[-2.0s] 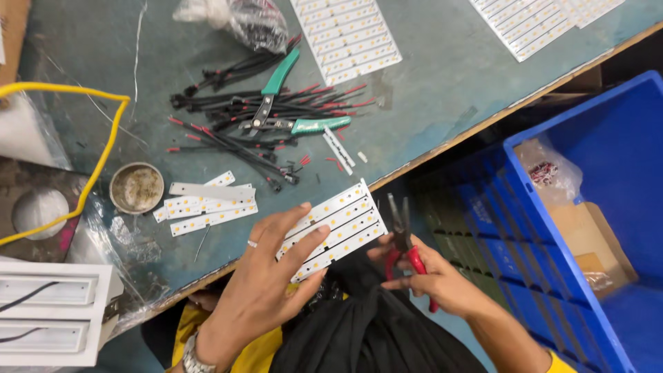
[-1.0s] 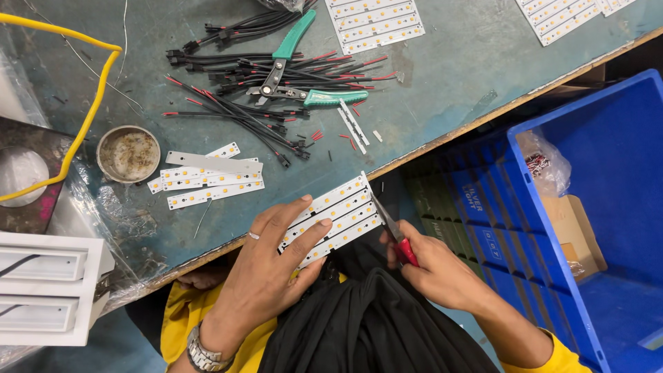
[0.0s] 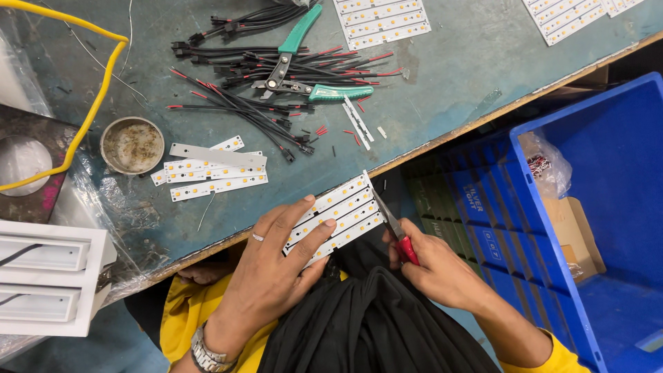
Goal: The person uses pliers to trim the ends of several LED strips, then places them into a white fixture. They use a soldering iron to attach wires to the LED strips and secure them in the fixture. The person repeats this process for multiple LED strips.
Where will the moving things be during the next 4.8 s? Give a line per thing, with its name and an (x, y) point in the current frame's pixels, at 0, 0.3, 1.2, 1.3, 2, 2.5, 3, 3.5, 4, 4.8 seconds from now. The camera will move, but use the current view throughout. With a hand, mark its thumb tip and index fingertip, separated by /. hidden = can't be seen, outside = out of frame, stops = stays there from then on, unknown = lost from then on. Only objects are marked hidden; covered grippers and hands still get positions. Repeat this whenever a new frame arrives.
red-handled pliers: (401, 236) (401, 236) (391, 260) (394, 267) (392, 263) (395, 271) (392, 255) (399, 268) (398, 254) (413, 256)
four-strip LED panel: (334, 219) (333, 218) (320, 260) (322, 266) (323, 261) (327, 258) (333, 251) (326, 250) (334, 244) (346, 240)
left hand: (322, 260)/(329, 222) (323, 260)/(330, 220) (282, 257)/(317, 234) (280, 259)/(318, 239) (277, 244)/(317, 230) (280, 239)/(320, 231) (290, 241)/(324, 229) (281, 228)/(319, 226) (294, 228)/(329, 223) (305, 214)/(341, 213)
right hand: (410, 268)/(390, 241) (409, 266)/(393, 241) (395, 287)/(384, 265) (398, 294)/(385, 271) (394, 284)/(385, 269) (400, 302)/(382, 288) (395, 274)/(387, 260) (396, 296)/(390, 284) (397, 276)/(390, 265) (404, 282)/(403, 272)

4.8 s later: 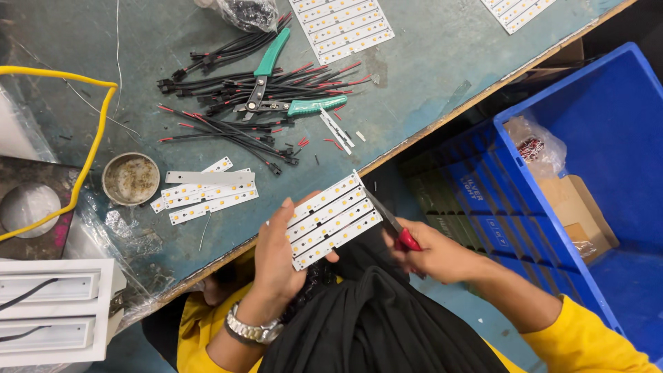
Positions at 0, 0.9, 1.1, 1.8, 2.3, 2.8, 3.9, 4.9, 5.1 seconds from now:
red-handled pliers: (401, 231) (400, 224) (400, 224) (424, 175) (410, 160) (425, 283) (423, 242) (449, 238) (405, 254)
four-strip LED panel: (330, 220) (326, 223) (315, 241) (247, 305) (312, 346) (346, 278) (397, 300) (346, 257) (325, 277)
thin white panel edge offcut: hidden (369, 183) (363, 179) (374, 133) (382, 107) stops
left hand: (288, 199)/(324, 196) (280, 209)/(315, 213) (267, 224)/(301, 226) (194, 285)/(233, 285) (269, 335)/(306, 324) (319, 296)/(335, 266) (343, 272)/(397, 279) (309, 247)/(341, 234) (301, 265)/(321, 260)
right hand: (396, 258)/(393, 248) (407, 243)/(399, 232) (409, 234)/(402, 222) (442, 178)/(435, 170) (427, 161)/(403, 144) (407, 288)/(412, 273) (416, 272)/(413, 253) (461, 255)/(435, 229) (407, 288)/(390, 256)

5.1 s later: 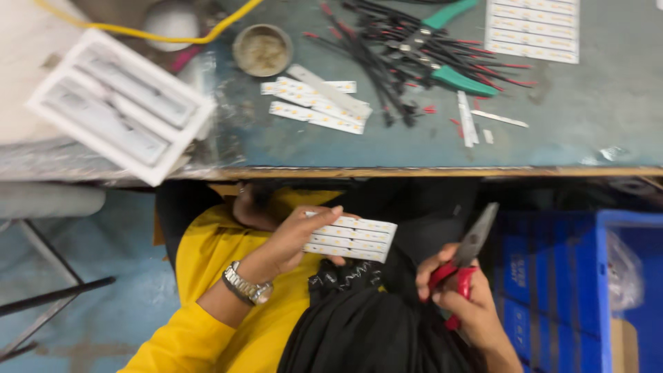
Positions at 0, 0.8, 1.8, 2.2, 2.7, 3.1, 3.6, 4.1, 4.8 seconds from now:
red-handled pliers: (460, 263) hidden hidden (244, 172) (233, 183) (235, 188) (247, 188) (398, 258) (423, 268)
four-strip LED panel: (350, 237) hidden hidden outside (94, 211) (128, 187) (138, 189) (304, 223) (371, 216)
left hand: (336, 207)/(355, 219) outside outside/(6, 100) outside (48, 192)/(91, 183) (94, 151)/(129, 143) (103, 158)/(132, 154) (276, 188)/(305, 204) (350, 181)/(376, 197)
right hand: (439, 303)/(439, 256) (249, 97)/(249, 80) (266, 96)/(258, 94) (225, 122)/(216, 130) (217, 150)/(220, 157) (215, 161)/(215, 159) (223, 165)/(228, 161) (393, 293)/(383, 250) (414, 298)/(410, 260)

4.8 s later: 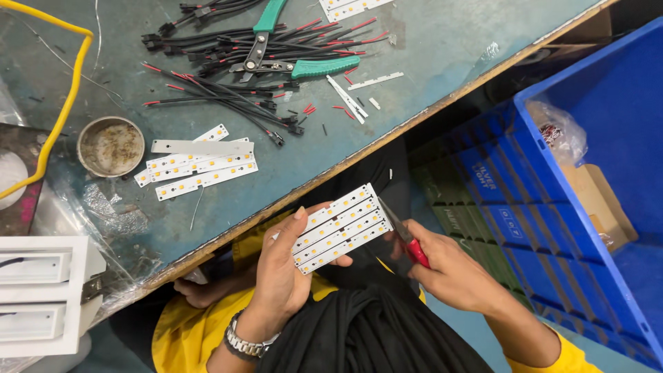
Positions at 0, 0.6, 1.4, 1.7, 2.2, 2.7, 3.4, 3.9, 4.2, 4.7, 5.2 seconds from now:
red-handled pliers: (408, 241) (412, 243) (415, 247) (413, 257) (405, 251) (404, 244) (404, 243) (403, 243) (402, 236) (411, 237) (406, 240)
four-strip LED panel: (337, 228) (345, 232) (344, 238) (348, 244) (324, 229) (322, 238) (322, 243) (321, 242) (322, 231) (321, 253) (334, 256)
left hand: (299, 210)/(332, 207) (307, 214)/(339, 210) (306, 215)/(342, 212) (307, 222)/(342, 229) (276, 214)/(314, 215) (281, 220)/(317, 224) (281, 227)/(319, 227) (296, 224)/(323, 211) (289, 211)/(320, 201) (303, 259)/(340, 267) (337, 297)/(341, 287)
right hand: (415, 272)/(394, 241) (422, 273)/(401, 243) (419, 268)/(412, 256) (423, 292)/(402, 273) (420, 287)/(385, 256) (419, 278)/(388, 254) (415, 272)/(400, 252) (408, 266)/(397, 255) (408, 264)/(396, 251) (417, 254)/(407, 242) (415, 255)/(403, 244)

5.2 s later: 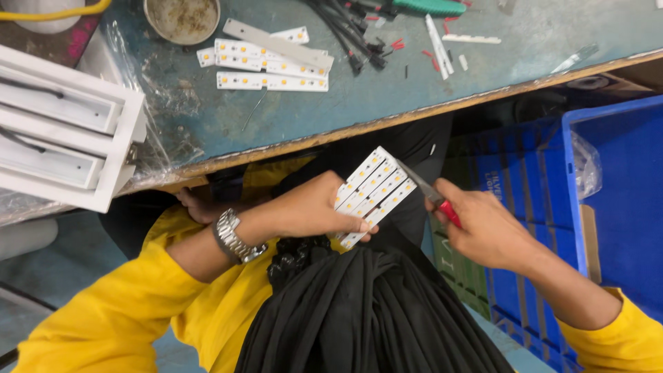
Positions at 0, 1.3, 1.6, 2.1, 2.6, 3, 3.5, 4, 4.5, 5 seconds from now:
red-handled pliers: (440, 202) (446, 205) (444, 204) (472, 212) (519, 185) (515, 145) (548, 73) (571, 16) outside (582, 37)
four-strip LED panel: (373, 194) (375, 202) (371, 205) (390, 220) (437, 186) (450, 144) (479, 33) outside outside (355, 12)
left hand: (367, 231)/(369, 225) (364, 233)/(372, 227) (365, 235)/(373, 226) (387, 252)/(398, 238) (430, 222)/(434, 210) (428, 177)/(436, 170) (434, 90)/(440, 86) (361, 20)/outside (336, 9)/outside (330, 58)/(323, 51)
right hand: (444, 218)/(436, 205) (451, 228)/(440, 218) (453, 228)/(440, 214) (484, 242)/(462, 227) (521, 215)/(499, 198) (514, 176)/(500, 163) (571, 127)/(533, 99) (587, 40)/(571, 22) (651, 12)/outside (602, 56)/(583, 10)

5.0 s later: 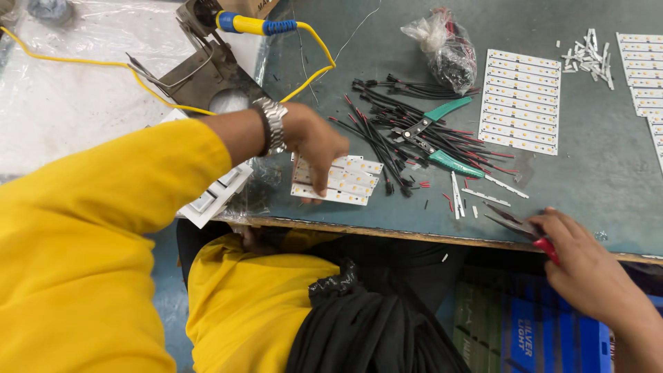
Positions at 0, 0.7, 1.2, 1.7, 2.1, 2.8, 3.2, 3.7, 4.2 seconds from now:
red-handled pliers: (536, 237) (537, 236) (538, 242) (538, 239) (541, 240) (542, 241) (551, 250) (549, 257) (532, 254)
four-strip LED panel: (336, 179) (356, 154) (349, 176) stops
single white LED strip: hidden hidden hidden hidden hidden (320, 181) (340, 195) (367, 213) (341, 202)
left hand: (321, 196)/(325, 186) (340, 169)/(342, 167) (336, 186)/(330, 176) (332, 182)/(315, 153) (321, 188)/(322, 159) (332, 179)/(329, 157) (342, 167)/(341, 166) (349, 217)/(348, 213) (344, 150)/(363, 137)
right hand: (553, 259)/(537, 218) (549, 258)/(534, 216) (552, 264)/(535, 223) (554, 264)/(536, 221) (555, 265)/(539, 221) (553, 265)/(538, 220) (556, 274)/(550, 225) (542, 278)/(542, 221) (525, 273)/(521, 220)

